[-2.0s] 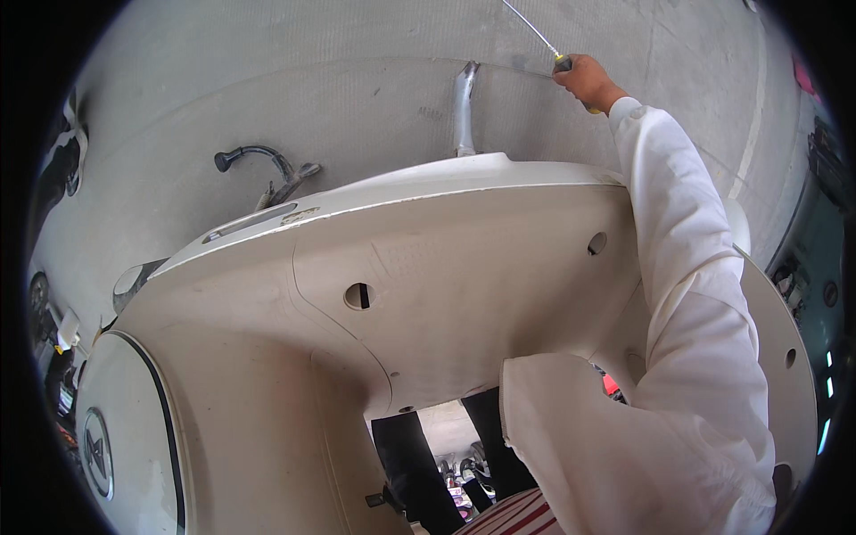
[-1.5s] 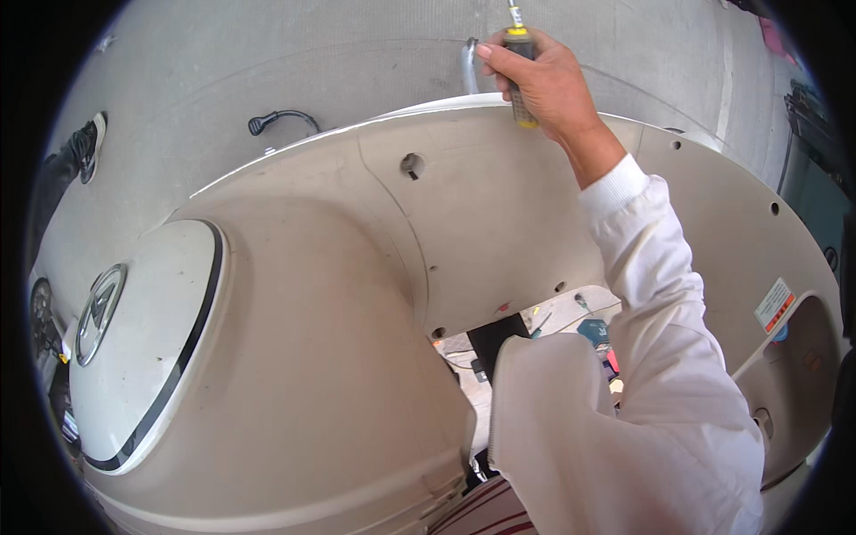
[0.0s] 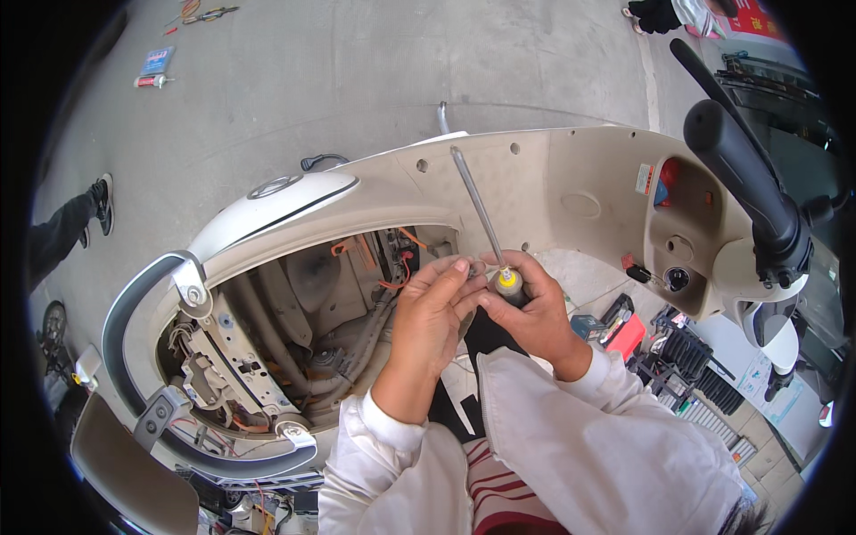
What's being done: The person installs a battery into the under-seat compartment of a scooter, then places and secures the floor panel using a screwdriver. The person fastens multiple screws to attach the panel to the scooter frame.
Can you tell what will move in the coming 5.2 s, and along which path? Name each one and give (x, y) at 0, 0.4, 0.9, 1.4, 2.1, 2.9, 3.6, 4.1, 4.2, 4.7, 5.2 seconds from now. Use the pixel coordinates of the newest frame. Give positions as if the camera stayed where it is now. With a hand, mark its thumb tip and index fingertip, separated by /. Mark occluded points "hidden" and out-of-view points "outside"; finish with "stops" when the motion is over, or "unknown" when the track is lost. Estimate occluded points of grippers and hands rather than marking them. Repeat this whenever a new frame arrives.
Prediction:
yellow and black screwdriver: (504, 270) (533, 280) (537, 266) (548, 257) (489, 185) (461, 166) (444, 181) (448, 173) (445, 164) (460, 164) (444, 166)
small metal screw: (473, 269) (418, 188) (431, 178) (455, 173) (427, 171) hidden hidden hidden hidden hidden hidden
left hand: (453, 261)/(465, 255) (398, 181)/(414, 179) (413, 165)/(431, 169) (445, 162)/(457, 166) (432, 172)/(425, 169) (429, 156)/(423, 154) (454, 327)/(468, 317) (251, 294)/(246, 279) (223, 233)/(214, 228) (241, 194)/(217, 223) (229, 207)/(198, 235)
right hand: (485, 300)/(489, 258) (551, 317)/(548, 274) (559, 303)/(554, 260) (575, 290)/(572, 268) (511, 200)/(501, 181) (475, 176)/(468, 166) (458, 198)/(455, 195) (448, 176)/(453, 170) (453, 169)/(449, 158) (461, 164)/(471, 154) (444, 169)/(462, 160)

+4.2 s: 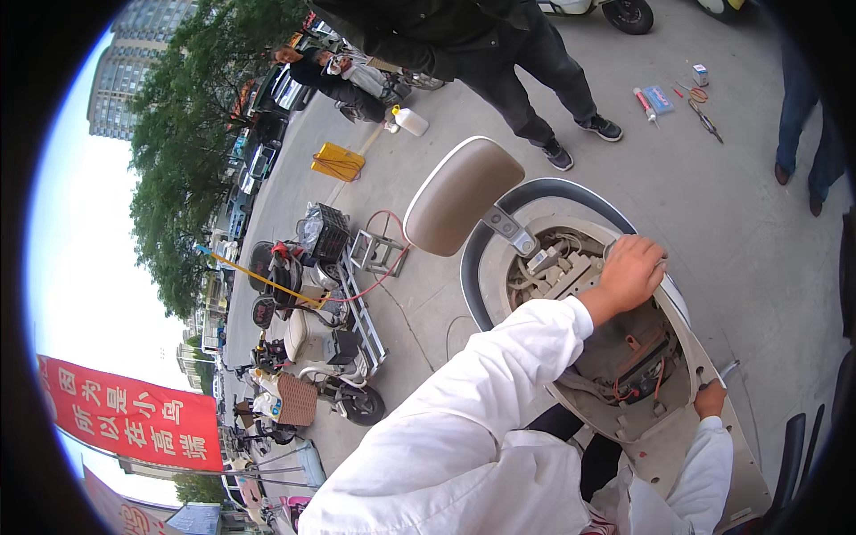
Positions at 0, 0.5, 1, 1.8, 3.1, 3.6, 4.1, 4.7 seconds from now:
left hand: (660, 267)/(657, 259) (664, 262)/(637, 249) (656, 257)/(628, 239) stops
right hand: (702, 393)/(708, 386) (708, 396)/(717, 399) (707, 382)/(715, 391) (711, 383)/(715, 394) (706, 381)/(715, 390) (705, 396)/(710, 401) stops

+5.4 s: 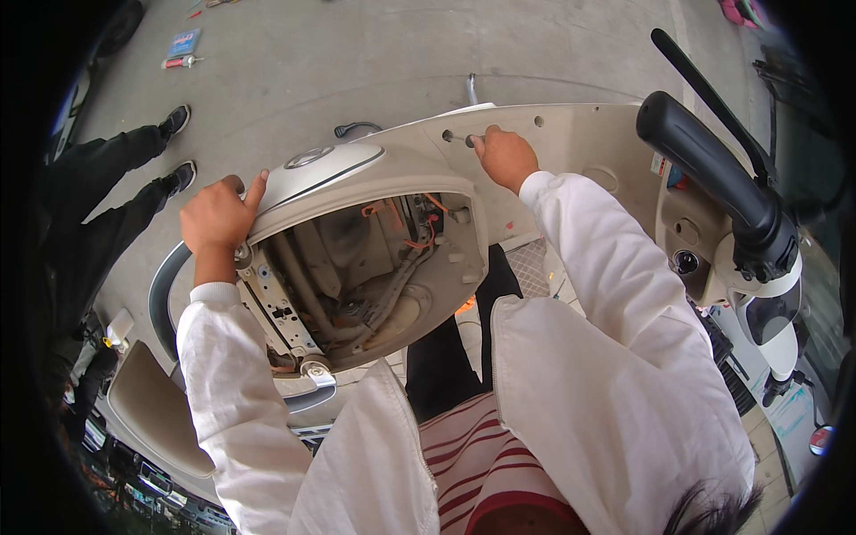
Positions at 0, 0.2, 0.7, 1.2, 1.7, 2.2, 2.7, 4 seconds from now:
right hand: (474, 150)/(490, 143) (469, 136)/(486, 136) (469, 148)/(483, 139) (479, 147)/(496, 140) (469, 151)/(487, 145) (471, 149)/(487, 151) (478, 147)/(491, 149) (467, 162)/(467, 159)

